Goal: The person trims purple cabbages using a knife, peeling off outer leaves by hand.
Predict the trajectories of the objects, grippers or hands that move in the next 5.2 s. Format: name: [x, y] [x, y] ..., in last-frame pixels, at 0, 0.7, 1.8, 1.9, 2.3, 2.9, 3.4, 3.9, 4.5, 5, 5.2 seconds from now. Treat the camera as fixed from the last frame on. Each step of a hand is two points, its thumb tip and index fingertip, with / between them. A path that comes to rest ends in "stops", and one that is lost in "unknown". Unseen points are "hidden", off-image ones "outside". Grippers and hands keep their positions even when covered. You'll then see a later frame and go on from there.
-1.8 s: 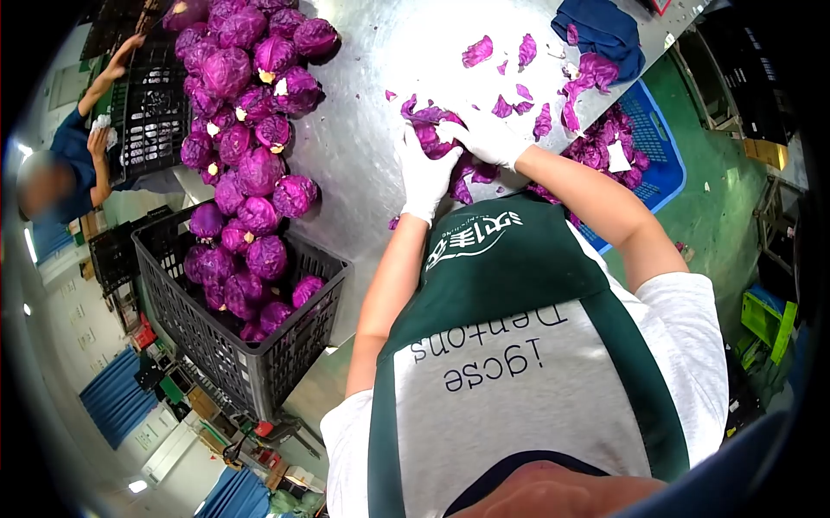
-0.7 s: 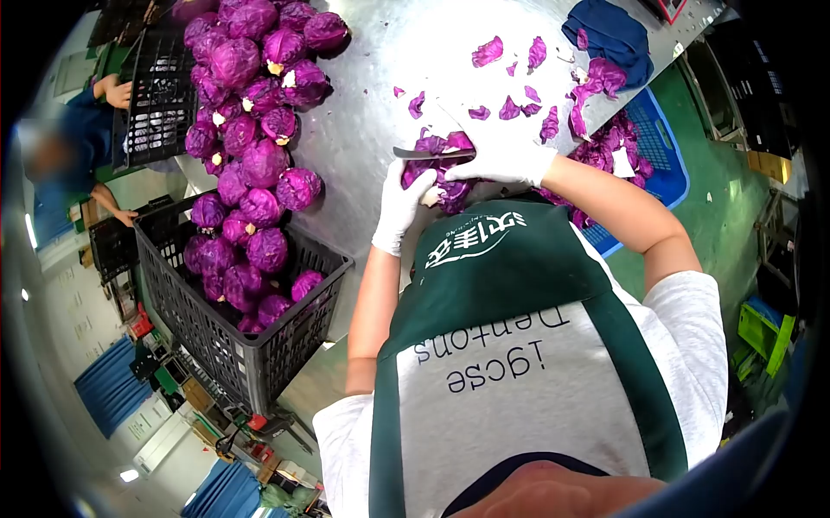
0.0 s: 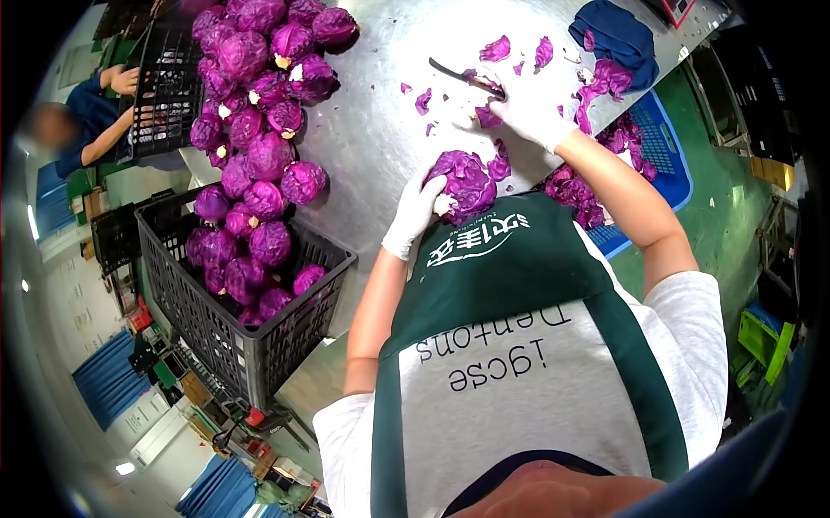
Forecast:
purple cabbage: [460, 185] [463, 187] [465, 185] [461, 184] [449, 189] [435, 218] [432, 211] [449, 207] [417, 206] [427, 216] [413, 209]
curved knife with wooden handle: [475, 82] [468, 148] [509, 93] [513, 118] [475, 161] [436, 145] [430, 177] [485, 194] [516, 146] [421, 181] [498, 110]
left hand: [442, 177]/[446, 159] [472, 197]/[452, 151] [467, 201]/[442, 148] [460, 198]/[439, 155] [444, 203]/[423, 162] [400, 199]/[432, 176] [410, 184]/[439, 167] [423, 191]/[446, 181] [454, 221]/[440, 189] [471, 218]/[465, 185] [452, 215]/[450, 188]
right hand: [496, 104]/[486, 73] [489, 167]/[459, 141] [527, 121]/[508, 102] [512, 143]/[502, 116] [485, 172]/[473, 149] [441, 180]/[432, 162] [454, 191]/[435, 172] [476, 220]/[486, 209] [512, 169]/[496, 147] [441, 190]/[434, 181] [479, 152]/[471, 146]

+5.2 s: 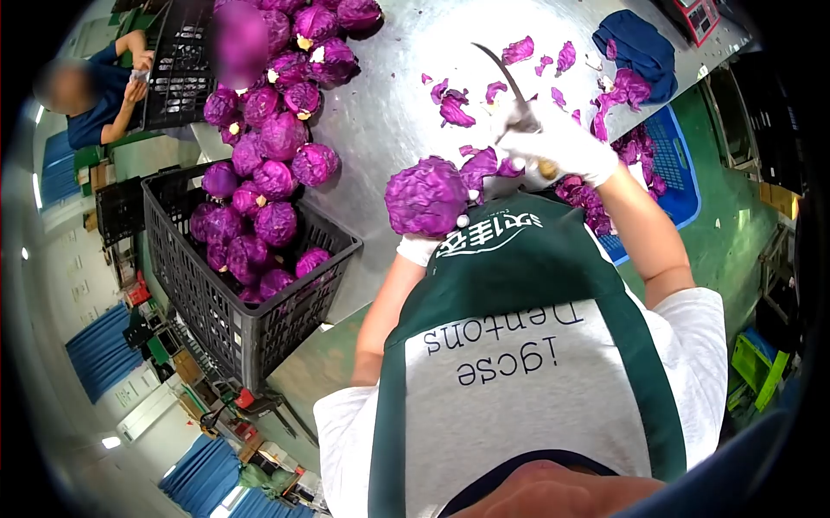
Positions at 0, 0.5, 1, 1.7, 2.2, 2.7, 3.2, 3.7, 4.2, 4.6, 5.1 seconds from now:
purple cabbage: [425, 198] [427, 204] [421, 191] [438, 193] [444, 200] [445, 207] [447, 207] [456, 204] [436, 202] [442, 206] [445, 200]
curved knife with wooden handle: [521, 106] [439, 162] [492, 129] [457, 151] [462, 161] [468, 173] [466, 180] [478, 205] [464, 169] [451, 181] [455, 190]
left hand: [465, 208]/[465, 181] [474, 192]/[463, 163] [408, 181]/[448, 168] [433, 180]/[451, 163] [427, 183]/[460, 165] [445, 191]/[462, 171] [443, 190]/[460, 171] [459, 192]/[470, 177] [470, 204]/[464, 175] [475, 205]/[471, 181] [471, 197]/[473, 177]
right hand: [500, 145]/[492, 139] [446, 195]/[438, 169] [502, 153]/[488, 138] [463, 192]/[463, 169] [471, 201]/[463, 176] [476, 210]/[476, 192] [471, 216]/[467, 192] [487, 217]/[488, 201] [472, 190]/[463, 167] [467, 209]/[464, 190] [473, 218]/[472, 198]

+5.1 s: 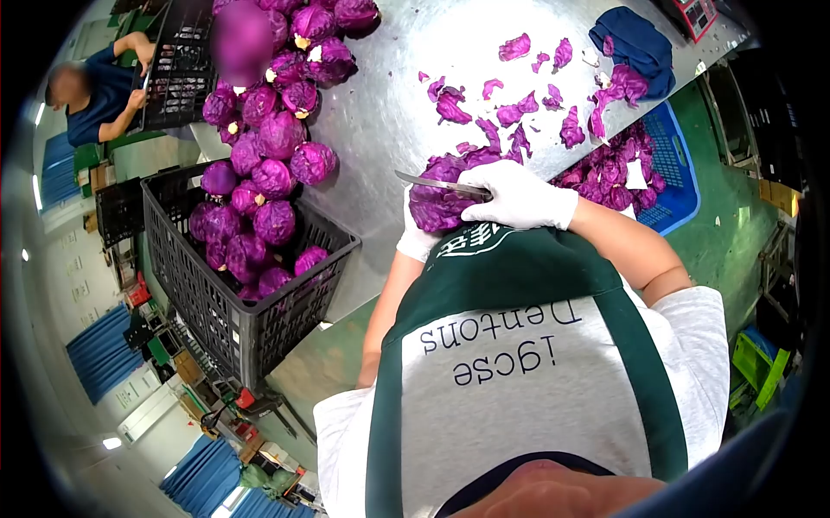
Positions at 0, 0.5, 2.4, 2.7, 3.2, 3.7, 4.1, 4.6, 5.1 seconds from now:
purple cabbage: [442, 197] [447, 190] [427, 152] [442, 151] [442, 146] [447, 134] [449, 146] [434, 170] [446, 196]
curved knife with wooden handle: [451, 186] [479, 151] [445, 135] [448, 124] [452, 108] [456, 95] [463, 101] [486, 104] [470, 152]
left hand: [468, 194]/[470, 173] [470, 185]/[475, 162] [421, 166]/[432, 150] [435, 156]/[444, 166] [446, 149]/[426, 133] [464, 139]/[421, 127] [443, 149]/[436, 128] [396, 180]/[426, 148] [432, 195]/[440, 159]
right hand: [469, 214]/[469, 194] [466, 183]/[467, 176] [445, 161]/[438, 129] [461, 137]/[449, 118] [451, 140]/[452, 116] [459, 106]/[467, 116] [473, 115]/[477, 108] [486, 114]/[489, 108] [460, 197]/[440, 141]

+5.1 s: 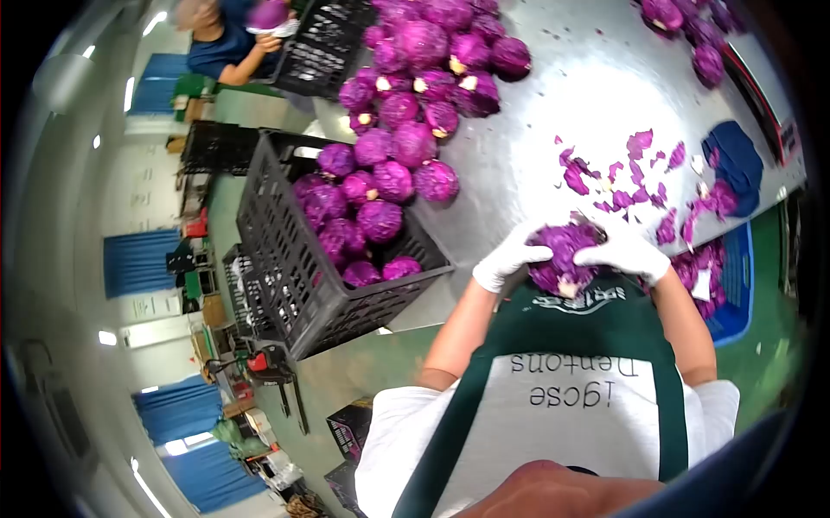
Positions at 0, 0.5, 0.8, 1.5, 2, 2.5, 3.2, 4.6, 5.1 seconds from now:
purple cabbage: [564, 258] [575, 261] [564, 263] [513, 236] [515, 223] [522, 198] [532, 225] [508, 220] [461, 216]
curved knife with wooden handle: [594, 228] [606, 216] [619, 230] [643, 192] [596, 167] [609, 164] [595, 197] [553, 202] [575, 180]
left hand: [556, 253]/[566, 224] [580, 257]/[583, 241] [564, 250]/[568, 234] [457, 216]/[498, 198] [461, 211]/[500, 189] [468, 180]/[511, 163] [485, 193]/[528, 190] [471, 190]/[503, 183] [431, 207]/[453, 185]
right hand: [576, 263]/[571, 209] [599, 254]/[599, 235] [612, 274]/[610, 250] [629, 200]/[619, 167] [578, 157]/[576, 157] [590, 183]/[581, 147] [570, 233]/[570, 219] [544, 232]/[544, 217] [566, 211]/[552, 185]

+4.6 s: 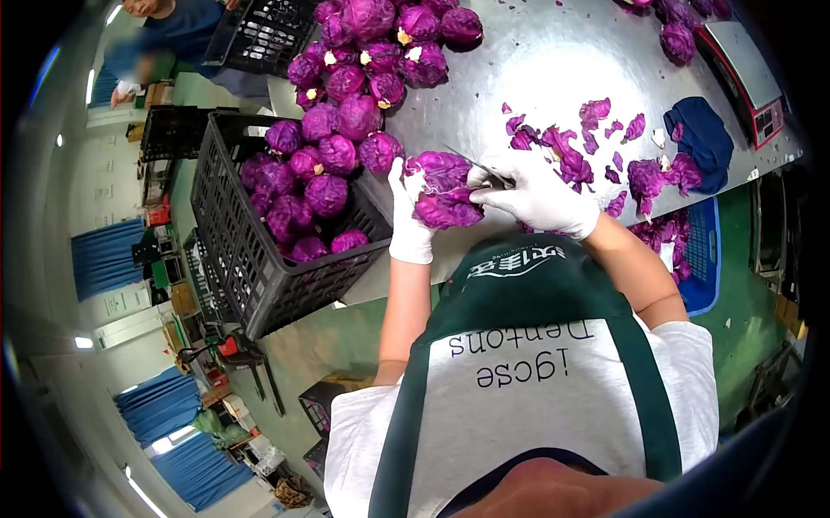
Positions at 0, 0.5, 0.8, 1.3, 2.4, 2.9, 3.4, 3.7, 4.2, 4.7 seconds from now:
purple cabbage: [444, 189] [399, 186] [421, 189] [410, 183] [438, 187] [446, 184] [422, 181] [426, 181] [439, 180] [442, 181]
curved knife with wooden handle: [485, 170] [510, 147] [474, 155] [528, 172] [475, 165] [464, 163] [490, 153] [502, 166] [508, 173] [517, 179]
left hand: [403, 160]/[439, 152] [369, 179]/[390, 156] [394, 173]/[427, 157] [382, 176]/[404, 155] [393, 168]/[423, 153] [396, 165]/[427, 150] [381, 170]/[407, 153] [374, 169]/[403, 149] [396, 169]/[409, 160] [386, 169]/[412, 150]
right hand: [475, 201]/[476, 185] [500, 178]/[485, 153] [459, 192]/[453, 164] [517, 222]/[510, 220] [470, 195]/[477, 164] [481, 176]/[479, 162] [482, 175]/[480, 162] [474, 176]/[470, 173] [486, 181]/[483, 176] [493, 185]/[490, 183]

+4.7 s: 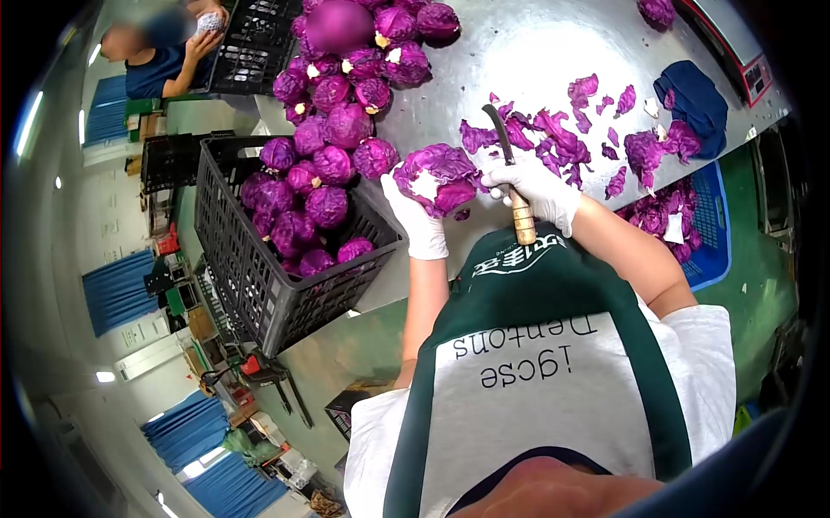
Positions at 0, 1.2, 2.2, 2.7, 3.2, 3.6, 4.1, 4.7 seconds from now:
purple cabbage: [436, 180] [478, 203] [437, 172] [441, 175] [439, 175] [435, 168] [439, 171] [445, 176]
curved knife with wooden handle: [510, 168] [476, 163] [506, 137] [474, 146] [508, 150] [499, 146] [495, 158] [472, 155]
left hand: [379, 174]/[402, 152] [439, 173]/[464, 169] [397, 175]/[433, 157] [423, 176]/[445, 164] [409, 177]/[435, 167] [404, 176]/[398, 161] [421, 171]/[413, 168] [431, 172]/[419, 176]
right hand: [486, 177]/[483, 176] [471, 174]/[468, 169] [474, 155]/[464, 144] [460, 166]/[454, 159] [490, 184]/[487, 186] [471, 160]/[470, 153] [469, 176]/[469, 153] [477, 172]/[481, 160]

